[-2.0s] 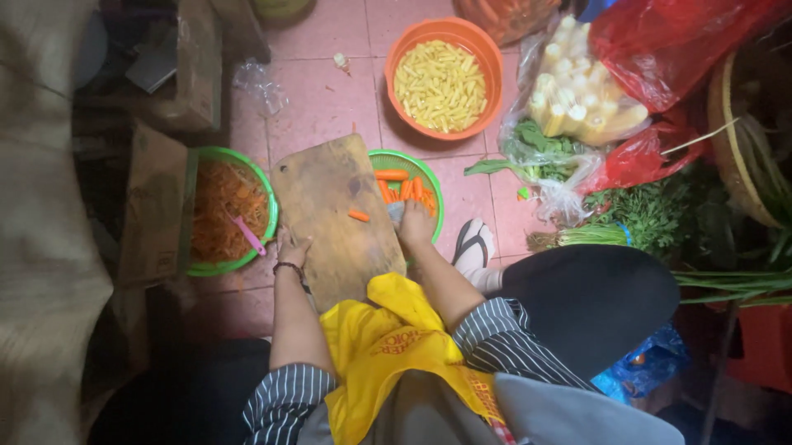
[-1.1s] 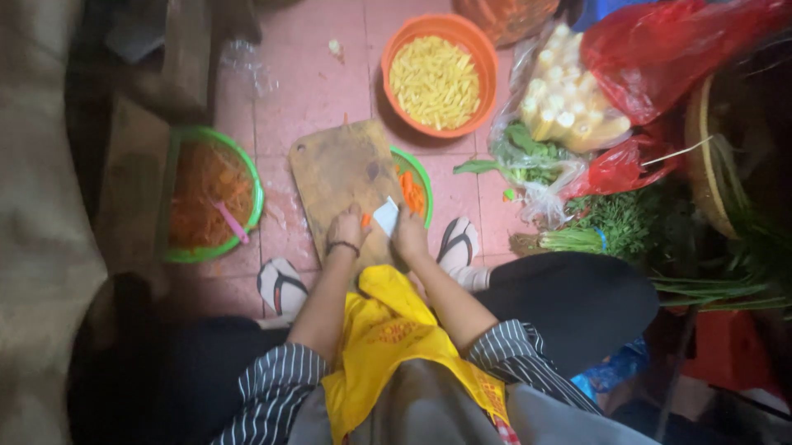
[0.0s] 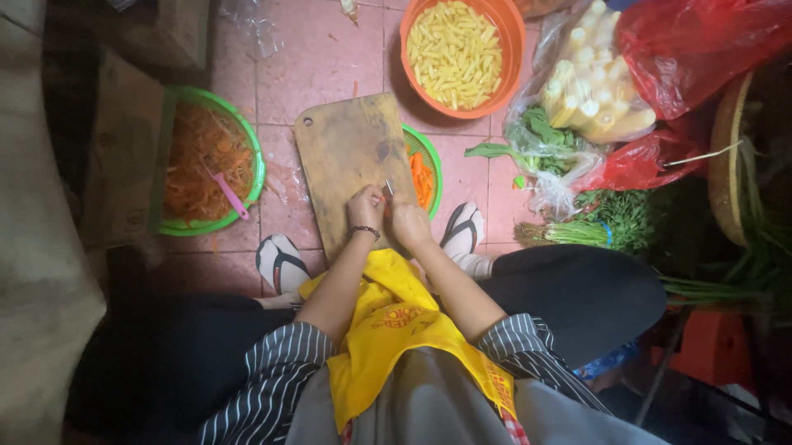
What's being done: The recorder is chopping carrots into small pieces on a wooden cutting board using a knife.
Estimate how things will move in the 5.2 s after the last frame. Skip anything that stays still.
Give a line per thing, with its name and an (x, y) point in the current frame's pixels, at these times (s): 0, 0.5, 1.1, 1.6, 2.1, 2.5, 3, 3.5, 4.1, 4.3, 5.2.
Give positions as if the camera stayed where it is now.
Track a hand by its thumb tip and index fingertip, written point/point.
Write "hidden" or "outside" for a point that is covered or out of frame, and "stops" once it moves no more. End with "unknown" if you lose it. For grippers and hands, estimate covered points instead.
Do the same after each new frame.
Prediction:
wooden cutting board: (355, 176) (355, 176) (355, 176) (355, 176) (355, 176) (355, 176) (355, 176) (355, 176) (355, 176) (355, 176) (353, 155)
crinkle-cut knife: (389, 190) (383, 198) (398, 201) (402, 196) (387, 202) (383, 213) (425, 180) (400, 179) (387, 175) stops
short carrot piece: (379, 203) (387, 217) (396, 234) (397, 228) (387, 207) (398, 200) (411, 191) (390, 167) (392, 168) (390, 157) hidden
left hand: (382, 201)/(379, 197) (380, 201)/(380, 199) (379, 207)/(380, 199) (381, 208)/(374, 202) (382, 209)/(374, 208) (376, 205)/(372, 207) (406, 190)/(396, 180) (370, 168)/(369, 162) (380, 179)/(374, 175) (380, 179)/(374, 175) (348, 180)/(306, 172)
right hand: (397, 208)/(400, 203) (391, 210)/(394, 206) (396, 209)/(404, 205) (400, 204)/(410, 189) (393, 210)/(397, 205) (394, 216)/(393, 209) (424, 184)/(438, 172) (398, 192)/(402, 187) (394, 186)/(395, 181) (394, 182)/(394, 176) (391, 187)/(398, 172)

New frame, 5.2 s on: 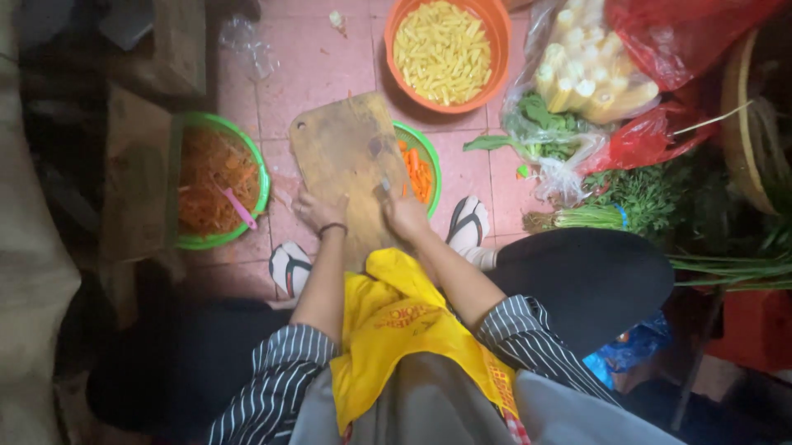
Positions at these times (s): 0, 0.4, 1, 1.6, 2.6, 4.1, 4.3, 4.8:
wooden cutting board: (350, 177) (334, 192) (333, 186) (338, 185) (362, 177) stops
crinkle-cut knife: (382, 192) (428, 171) (406, 157) (422, 117) (411, 185) (401, 189) stops
long peeled carrot: hidden (395, 142) (395, 142) (395, 142) (356, 204) (352, 213) stops
left hand: (347, 201)/(306, 197) (324, 210)/(279, 200) (324, 208)/(282, 198) (329, 208)/(289, 203) (380, 208)/(385, 188) (386, 212)/(389, 198) stops
right hand: (385, 205)/(391, 190) (426, 180)/(433, 177) (412, 155)/(408, 152) (425, 122)/(423, 110) (415, 196)/(422, 191) (404, 196)/(411, 193) (405, 200)/(407, 196) (409, 186)/(400, 184)

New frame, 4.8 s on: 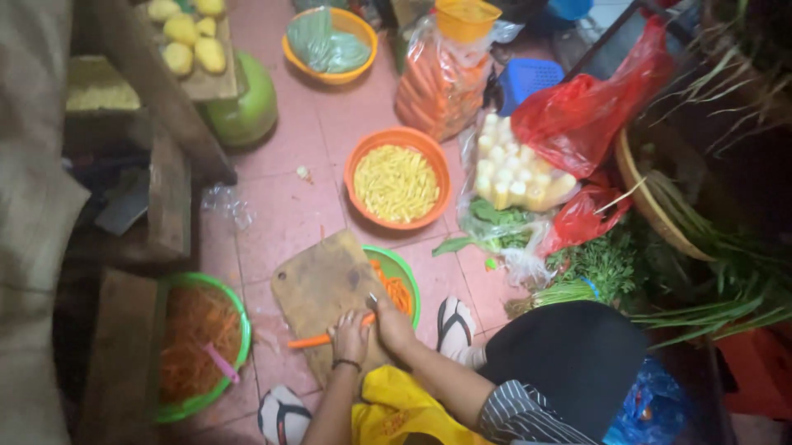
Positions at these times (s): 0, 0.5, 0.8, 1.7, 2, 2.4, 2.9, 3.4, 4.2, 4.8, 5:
wooden cutting board: (332, 309) (332, 309) (332, 309) (332, 309) (332, 309) (332, 309) (346, 295) (351, 279) stops
crinkle-cut knife: (372, 302) (373, 290) (370, 296) (399, 272) (382, 279) (375, 286) (438, 253) (382, 277) (381, 281) (375, 303) (373, 301)
long peeled carrot: (332, 335) (333, 326) (332, 331) (354, 314) (357, 311) (367, 307) (372, 302) (381, 290) (386, 293) (392, 291) (394, 289)
left hand: (369, 328)/(367, 313) (372, 314)/(369, 301) (370, 317)/(369, 303) (358, 314)/(365, 300) (360, 313)/(366, 302) (359, 317)/(359, 304) (352, 328)/(318, 308) (366, 318)/(357, 306) (364, 322)/(362, 309) (369, 320)/(370, 307) (371, 321)/(372, 308)
right hand: (380, 301)/(373, 301) (380, 298)/(379, 291) (378, 296)/(372, 287) (406, 276)/(409, 276) (391, 283)/(390, 282) (381, 284)/(381, 286) (436, 261)/(436, 259) (390, 287)/(392, 283) (391, 286)/(392, 286) (388, 311)/(386, 304) (385, 312)/(385, 305)

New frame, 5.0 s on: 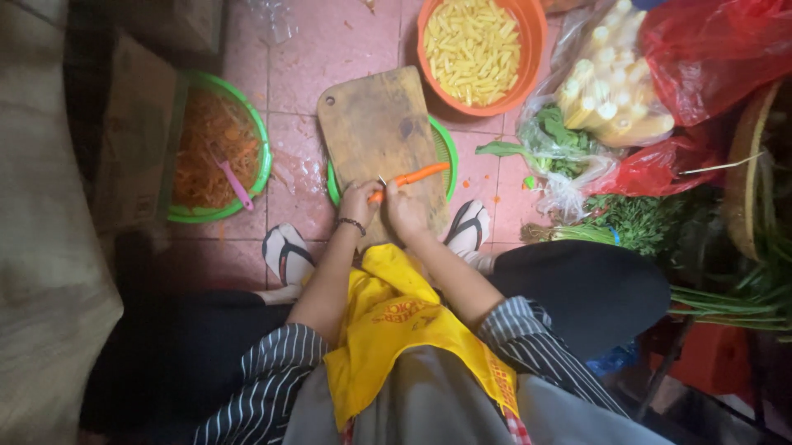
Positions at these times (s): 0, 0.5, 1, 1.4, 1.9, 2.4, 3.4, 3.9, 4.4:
crinkle-cut knife: (384, 184) (443, 155) (427, 198) (408, 193) (399, 195) (412, 185) (405, 191) (407, 194) (399, 190)
thick carrot piece: hidden (388, 195) (382, 164) stops
tapered carrot piece: hidden (429, 177) (408, 191) (397, 201) (394, 201) (399, 205) (398, 201) (398, 198) (392, 204)
left hand: (375, 204)/(380, 191) (388, 200)/(370, 179) (388, 194)/(383, 181) (389, 209)/(391, 197) (391, 210)/(391, 201) (391, 201)/(394, 194) (395, 197)/(395, 194) (396, 200)/(396, 191) (392, 201)/(357, 180)
right hand: (394, 200)/(395, 193) (452, 159)/(452, 155) (419, 201)/(430, 208) (420, 205)/(423, 193) (411, 209)/(410, 201) (411, 198)/(419, 194) (406, 204)/(413, 196) (406, 205)/(415, 195) (399, 200)/(413, 193)

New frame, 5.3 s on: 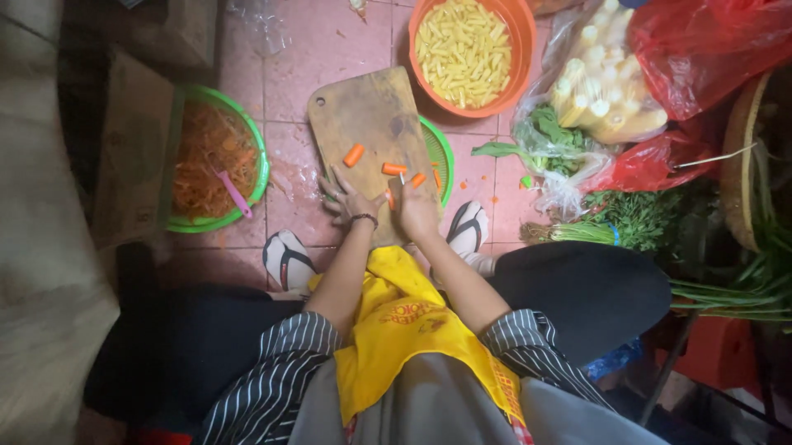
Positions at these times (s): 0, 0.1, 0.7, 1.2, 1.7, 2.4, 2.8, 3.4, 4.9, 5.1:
crinkle-cut knife: (397, 184) (393, 186) (392, 185) (438, 161) (381, 187) (385, 180) (385, 178) (392, 174) (410, 202) (408, 217)
medium carrot piece: (394, 169) (394, 169) (394, 169) (394, 169) (394, 169) (394, 169) (394, 169) (394, 169) (400, 183) (419, 189)
tapered carrot piece: (390, 199) (387, 196) (385, 193) (379, 182) (372, 172) (381, 193) (381, 192) (383, 189) hidden hidden
left hand: (387, 197)/(329, 166) (387, 197)/(329, 165) (384, 194)/(326, 167) (402, 185)/(397, 169) (369, 167)/(365, 158) (378, 190)/(316, 163) (382, 189)/(319, 160) (378, 189)/(317, 159) (396, 184)/(402, 168) (407, 192)/(421, 179)
right hand: (399, 197)/(408, 189) (400, 200)/(407, 190) (391, 196)/(400, 192) (437, 169)/(447, 167) (387, 199)/(395, 183) (382, 187)/(396, 187) (390, 189)/(396, 186) (391, 183)/(399, 180) (415, 216)/(420, 207) (412, 233)/(419, 223)

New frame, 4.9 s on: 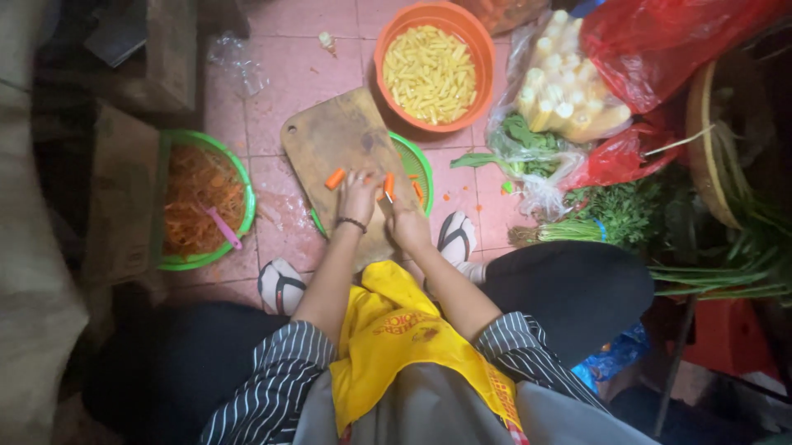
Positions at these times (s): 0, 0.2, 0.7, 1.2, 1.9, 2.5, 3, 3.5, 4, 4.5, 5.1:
medium carrot piece: (370, 180) (386, 183) (389, 199) (360, 191) stops
left hand: (372, 187)/(376, 173) (382, 193)/(394, 180) (378, 197)/(381, 187) (382, 209)/(377, 202) (380, 204)/(373, 204) (377, 205)/(372, 202) (382, 211)/(377, 211) (371, 216)/(307, 200) stops
right hand: (392, 214)/(396, 206) (390, 230)/(396, 221) (405, 221)/(409, 213) (388, 214)/(395, 211) (394, 213)/(395, 207) (389, 214)/(390, 208) (391, 213)/(396, 203) (388, 217)/(393, 213) (380, 215)/(386, 210) stops

